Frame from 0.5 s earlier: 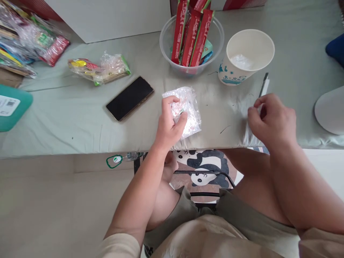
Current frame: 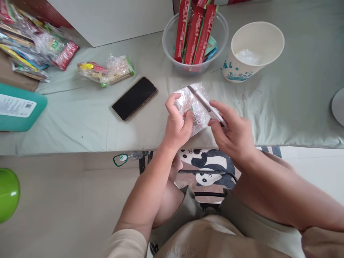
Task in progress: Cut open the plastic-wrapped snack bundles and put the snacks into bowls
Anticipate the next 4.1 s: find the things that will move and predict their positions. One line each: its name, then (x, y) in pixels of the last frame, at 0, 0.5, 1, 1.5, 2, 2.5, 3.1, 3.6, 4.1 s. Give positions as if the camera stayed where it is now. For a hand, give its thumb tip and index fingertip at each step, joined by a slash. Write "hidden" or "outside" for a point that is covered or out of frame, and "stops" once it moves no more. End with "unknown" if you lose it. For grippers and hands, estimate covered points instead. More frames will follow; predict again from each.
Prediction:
white snack packets: (193, 110) (182, 104) (154, 105) (198, 115) (190, 123) (202, 132) (202, 114) (203, 121) (210, 107)
clear plastic wrap sheet: (193, 108) (182, 101) (155, 103) (198, 113) (190, 133) (208, 126) (209, 108) (202, 108) (190, 114)
white utility knife: (209, 108) (195, 115) (217, 104) (233, 94) stops
left hand: (197, 109)/(181, 96) (184, 99)/(158, 85) (143, 100)/(124, 90) (193, 115)/(193, 103) (192, 113)/(193, 111) (211, 131)/(206, 120) (203, 113)/(195, 102) (184, 118)/(188, 115) (178, 106)/(168, 92)
right hand: (213, 120)/(206, 104) (202, 128)/(189, 114) (223, 119)/(218, 102) (200, 134)/(199, 120) (209, 129)/(212, 118) (248, 82)/(241, 92) (223, 108)/(219, 115) (208, 116)/(195, 109) (193, 136)/(184, 125)

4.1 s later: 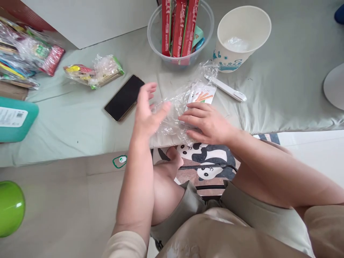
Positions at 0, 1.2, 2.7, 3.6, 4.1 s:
white snack packets: (201, 100) (209, 104) (214, 101) (314, 75) hidden
clear plastic wrap sheet: (183, 109) (173, 119) (176, 114) (190, 116) (184, 119)
left hand: (169, 101)/(157, 89) (147, 93)/(153, 108) (137, 87)/(146, 96) (147, 89)/(149, 97) (147, 87)/(150, 98)
right hand: (187, 131)/(177, 120) (192, 127)/(189, 113) (211, 114)/(211, 95) (298, 82)/(334, 9) unknown

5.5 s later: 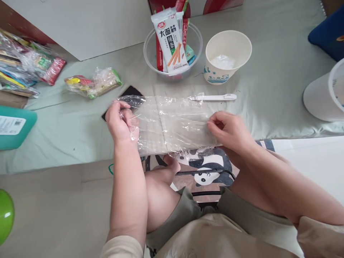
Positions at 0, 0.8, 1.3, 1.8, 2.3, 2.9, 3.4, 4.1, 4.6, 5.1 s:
clear plastic wrap sheet: (172, 125) (172, 122) (167, 117) (177, 118) (241, 123) (207, 127) (183, 120) (186, 125) (191, 122) (186, 119)
left hand: (113, 101)/(127, 110) (112, 108)/(120, 115) (107, 108)/(114, 114) (123, 97)/(133, 104) (154, 96)/(183, 116) (184, 103)/(187, 113) (136, 90)/(147, 105) (149, 128)/(150, 127) (144, 118)/(141, 124) (133, 91)/(128, 102)
right hand: (208, 124)/(212, 129) (220, 93)/(227, 94) (209, 103)/(216, 107) (230, 103)/(235, 108) (305, 113)/(294, 120) (264, 87)/(252, 101) (226, 117)/(233, 89) (230, 111)/(236, 87) (239, 93)/(240, 84) (239, 67)/(244, 62)

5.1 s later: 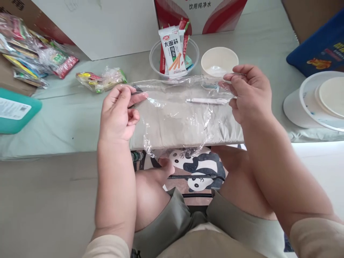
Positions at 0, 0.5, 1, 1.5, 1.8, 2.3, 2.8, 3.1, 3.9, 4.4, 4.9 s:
clear plastic wrap sheet: (180, 113) (172, 108) (181, 119) (179, 121) (186, 121) (197, 111) (182, 115) (175, 122) (169, 125) (164, 141) (175, 152)
left hand: (137, 82)/(132, 93) (141, 98)/(141, 102) (149, 114)/(149, 116) (163, 144)/(160, 126) (171, 175)/(178, 137) (152, 123)/(156, 131) (150, 130)/(150, 141) (144, 137)/(146, 149) (146, 152)/(153, 152) (126, 133)/(120, 139) (176, 120)/(176, 113)
right hand: (226, 74)/(231, 71) (221, 89)/(225, 84) (216, 106)/(215, 97) (203, 140)/(194, 137) (213, 129)/(206, 131) (236, 115)/(224, 95) (210, 105)/(211, 102) (203, 103)/(205, 103) (190, 134)/(184, 130) (199, 137)/(199, 141) (189, 152)/(184, 137)

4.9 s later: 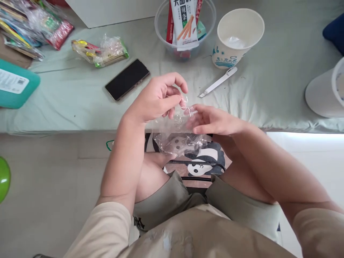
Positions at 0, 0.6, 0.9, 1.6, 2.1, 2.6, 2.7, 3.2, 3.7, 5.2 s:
clear plastic wrap sheet: (178, 133) (197, 102) (200, 93) (183, 116) (174, 116) (178, 117) (176, 116) (182, 116) (181, 109) (182, 125)
left hand: (181, 98)/(182, 90) (186, 103)/(187, 107) (181, 102)/(184, 98) (166, 101)/(172, 99) (164, 110)/(170, 97) (170, 101)/(172, 92) (169, 99)/(170, 91) (172, 106)/(170, 92) (168, 107)/(167, 91) (174, 115)/(176, 116)
right hand: (193, 133)/(188, 118) (200, 98)/(202, 97) (205, 91)/(197, 81) (198, 118)/(189, 124) (197, 120)/(192, 123) (194, 106)/(202, 85) (191, 114)/(197, 92) (193, 110)/(194, 96) (192, 106)/(192, 93) (196, 116)/(190, 95)

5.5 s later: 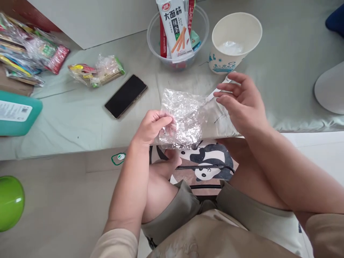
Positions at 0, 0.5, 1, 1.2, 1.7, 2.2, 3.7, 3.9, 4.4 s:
clear plastic wrap sheet: (185, 118) (187, 115) (190, 122) (185, 122) (184, 125) (184, 117) hidden hidden hidden
wrapped green-edged snack bundle: (108, 70) (108, 70) (108, 70) (108, 70) (108, 70) (108, 70) (108, 70) (108, 70) (122, 71)
left hand: (176, 122)/(174, 126) (174, 115)/(175, 118) (166, 111)/(168, 114) (169, 116)/(168, 114) (165, 119)/(172, 107) (185, 123)/(188, 114) (167, 109)/(169, 111) (159, 108)/(159, 109) (132, 103)/(137, 108)
right hand: (215, 101)/(219, 80) (194, 114)/(202, 119) (210, 105)/(206, 116) (200, 114)/(203, 121) (190, 135)/(190, 132) (190, 125)/(185, 116) (136, 8)/(149, 6) (114, 78)/(97, 64) (129, 75)/(115, 56)

